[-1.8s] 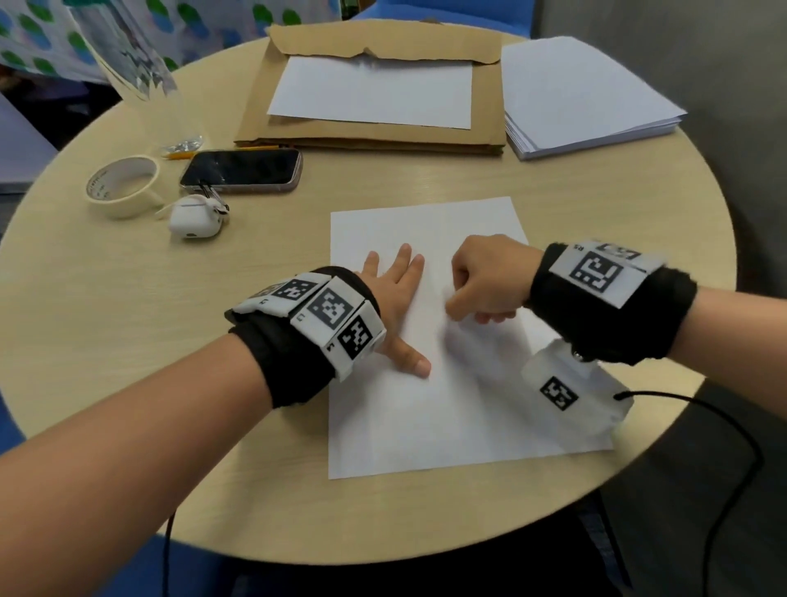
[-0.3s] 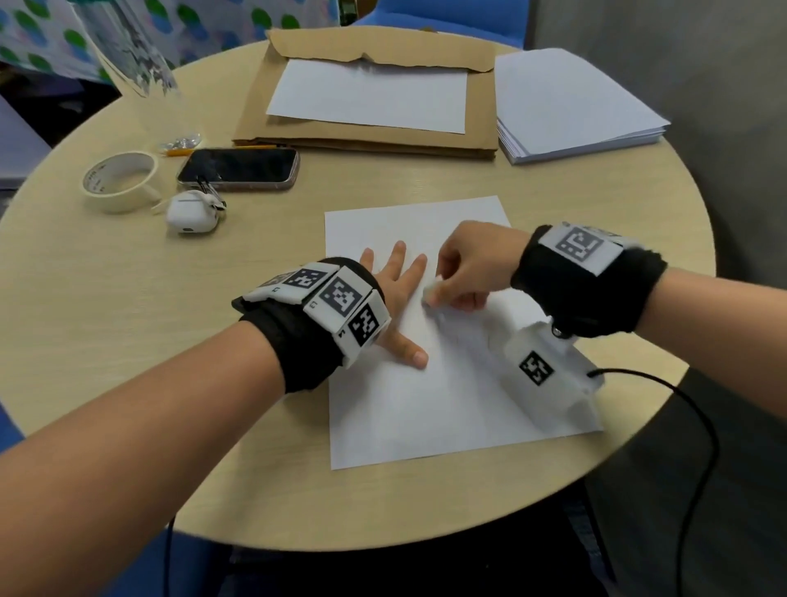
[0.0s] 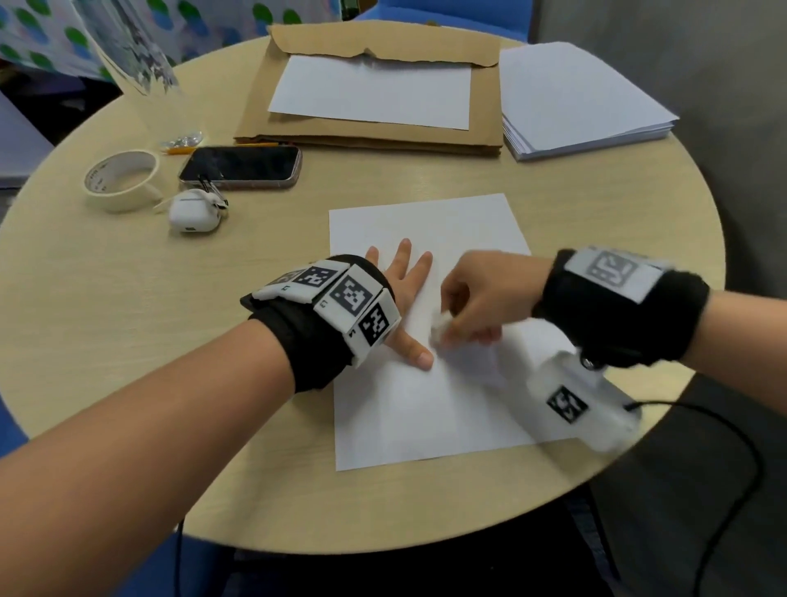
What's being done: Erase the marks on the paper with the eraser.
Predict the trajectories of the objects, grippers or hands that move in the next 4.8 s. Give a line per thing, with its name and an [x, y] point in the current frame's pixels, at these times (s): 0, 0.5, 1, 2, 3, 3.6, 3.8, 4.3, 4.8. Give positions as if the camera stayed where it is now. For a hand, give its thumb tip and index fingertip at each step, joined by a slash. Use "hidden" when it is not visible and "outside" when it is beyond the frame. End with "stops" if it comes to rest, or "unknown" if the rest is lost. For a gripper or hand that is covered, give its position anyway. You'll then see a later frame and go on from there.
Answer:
small white eraser: [440, 326] [447, 281] [449, 288] [443, 350] [463, 287] [466, 313] [466, 313] [466, 279] [487, 297]
left hand: [426, 367]/[426, 252] [425, 375]/[430, 252] [426, 375]/[430, 249] [426, 376]/[429, 247] [431, 373]/[431, 247] [431, 375]/[432, 248] [429, 376]/[432, 250] [430, 375]/[438, 248] [435, 367]/[442, 249]
right hand: [437, 340]/[457, 327] [439, 285]/[456, 279] [443, 291]/[457, 287] [431, 358]/[454, 355] [449, 298]/[467, 294] [457, 332]/[472, 326] [455, 328]/[470, 319] [452, 294]/[468, 288] [476, 310]/[496, 304]

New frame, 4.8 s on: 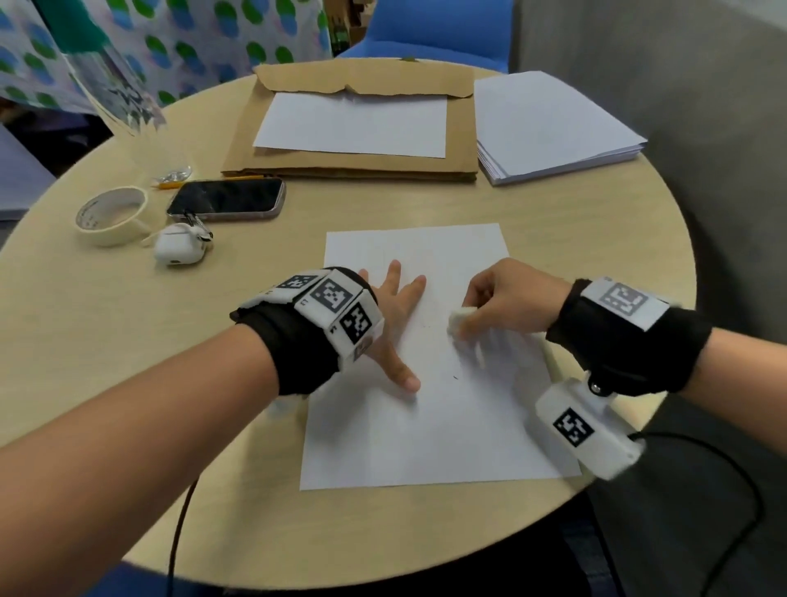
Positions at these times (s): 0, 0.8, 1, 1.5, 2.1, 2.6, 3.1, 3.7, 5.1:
small white eraser: [460, 321] [435, 320] [437, 368] [433, 326] [438, 314] [442, 341] [456, 366] [449, 347] [420, 388]
left hand: [412, 392]/[420, 274] [421, 397]/[418, 271] [421, 397]/[418, 272] [422, 400]/[420, 271] [424, 399]/[421, 270] [424, 400]/[422, 270] [426, 401]/[423, 268] [427, 396]/[423, 266] [345, 343]/[351, 254]
right hand: [450, 334]/[468, 328] [428, 333]/[444, 328] [433, 388]/[444, 378] [427, 340]/[440, 330] [427, 325]/[444, 318] [434, 354]/[451, 345] [451, 390]/[460, 377] [450, 365]/[451, 352] [411, 372]/[397, 396]

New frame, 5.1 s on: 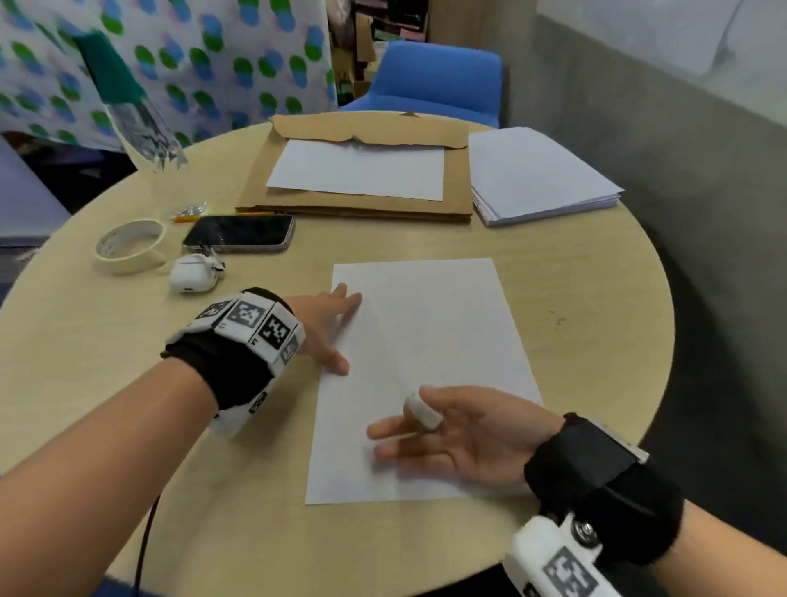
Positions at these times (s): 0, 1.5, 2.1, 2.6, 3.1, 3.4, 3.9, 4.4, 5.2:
small white eraser: [422, 410] [422, 298] [456, 351] [462, 396] [502, 294] [426, 350] [405, 359] [427, 404] [429, 393]
left hand: [348, 370]/[355, 286] [346, 372]/[348, 279] [347, 371]/[351, 285] [345, 372]/[354, 289] [378, 369]/[390, 286] [395, 423]/[411, 309] stops
right hand: [415, 394]/[400, 418] [419, 282]/[400, 283] [452, 331]/[453, 349] [458, 375]/[447, 395] [492, 285]/[492, 292] [417, 355]/[422, 355] [404, 366]/[414, 365] [419, 413]/[413, 403] [421, 400]/[408, 389]

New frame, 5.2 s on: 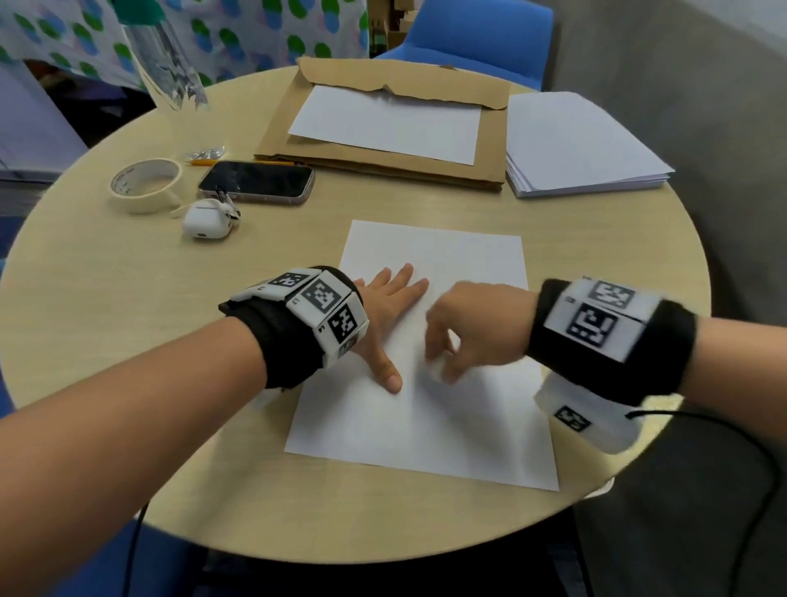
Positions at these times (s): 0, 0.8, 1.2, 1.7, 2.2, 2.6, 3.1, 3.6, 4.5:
small white eraser: [439, 364] [454, 336] [444, 333] [434, 334] [476, 334] [462, 364] [459, 371] [483, 331] [462, 360]
left hand: [394, 390]/[425, 277] [393, 387]/[429, 277] [391, 387]/[432, 282] [391, 386]/[428, 282] [440, 383]/[446, 278] [437, 393]/[446, 276] [437, 397]/[446, 276] [441, 393]/[446, 275] [430, 400]/[460, 284]
right hand: [431, 370]/[418, 358] [451, 341]/[430, 340] [441, 332]/[419, 340] [435, 337]/[413, 335] [476, 339]/[476, 337] [455, 371]/[465, 372] [453, 372]/[471, 376] [479, 324]/[487, 333] [459, 367]/[477, 370]

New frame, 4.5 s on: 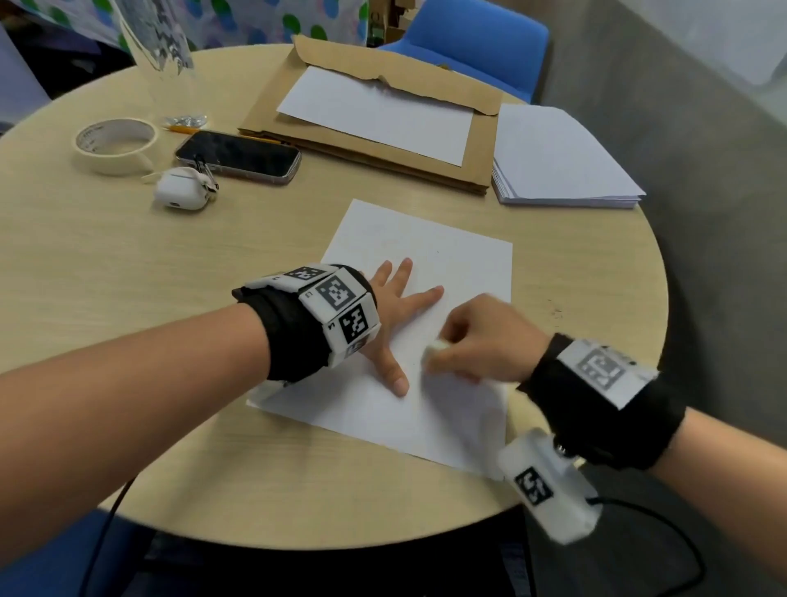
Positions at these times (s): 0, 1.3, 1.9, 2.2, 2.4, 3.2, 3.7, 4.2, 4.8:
small white eraser: [434, 354] [415, 347] [390, 349] [521, 278] [410, 324] [500, 288] [455, 273] [510, 252] [406, 339]
white paper sheet with faint marks: [409, 326] [409, 324] [406, 319] [402, 320] [404, 321] [403, 322] [400, 346] [400, 350] [400, 353]
left hand: [399, 393]/[438, 281] [403, 394]/[434, 281] [353, 283]/[370, 232] [346, 293]/[368, 234] [344, 291]/[367, 233] [343, 293]/[368, 236] [335, 304]/[367, 246] [319, 348]/[367, 250] [313, 360]/[365, 251]
right hand: [430, 362]/[448, 365] [414, 348]/[429, 349] [381, 334]/[362, 346] [516, 263]/[519, 268] [402, 311]/[388, 318] [495, 277]/[491, 279] [452, 261]/[449, 267] [506, 238]/[503, 246] [400, 345]/[386, 340]

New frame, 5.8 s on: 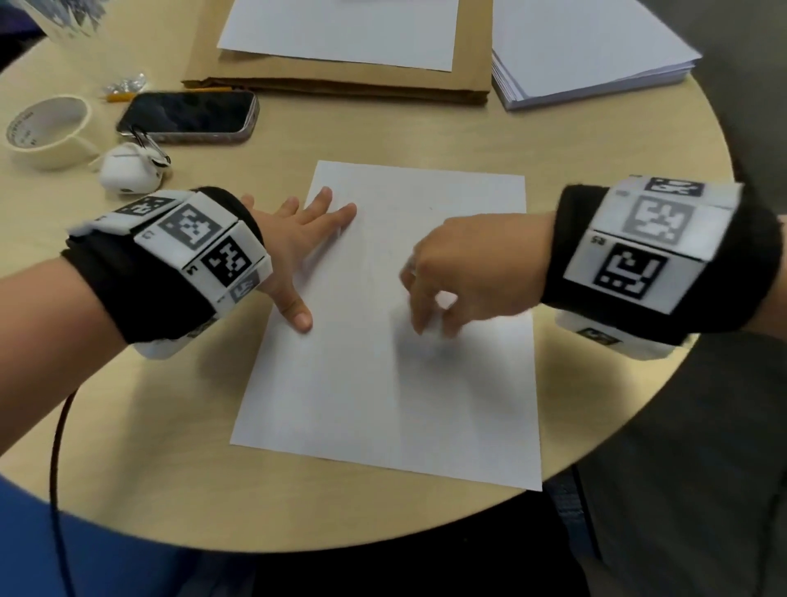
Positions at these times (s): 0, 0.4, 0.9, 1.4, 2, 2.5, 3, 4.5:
small white eraser: [434, 322] [416, 349] [407, 338] [414, 335] [421, 330] [512, 223] [581, 209] [388, 230]
white paper sheet with faint marks: [406, 311] [411, 312] [415, 311] [414, 312] [414, 307] [418, 299] [418, 296] [427, 303]
left hand: [305, 339]/[347, 203] [308, 336]/[349, 204] [313, 331]/[350, 201] [310, 333]/[351, 201] [315, 334]/[352, 201] [323, 333]/[349, 201] [340, 330]/[346, 202] [351, 313]/[371, 192]
right hand: [430, 333]/[404, 337] [410, 353]/[391, 358] [404, 343]/[378, 350] [409, 342]/[383, 349] [419, 326]/[395, 337] [499, 219]/[491, 219] [561, 202]/[566, 206] [370, 226]/[385, 229]

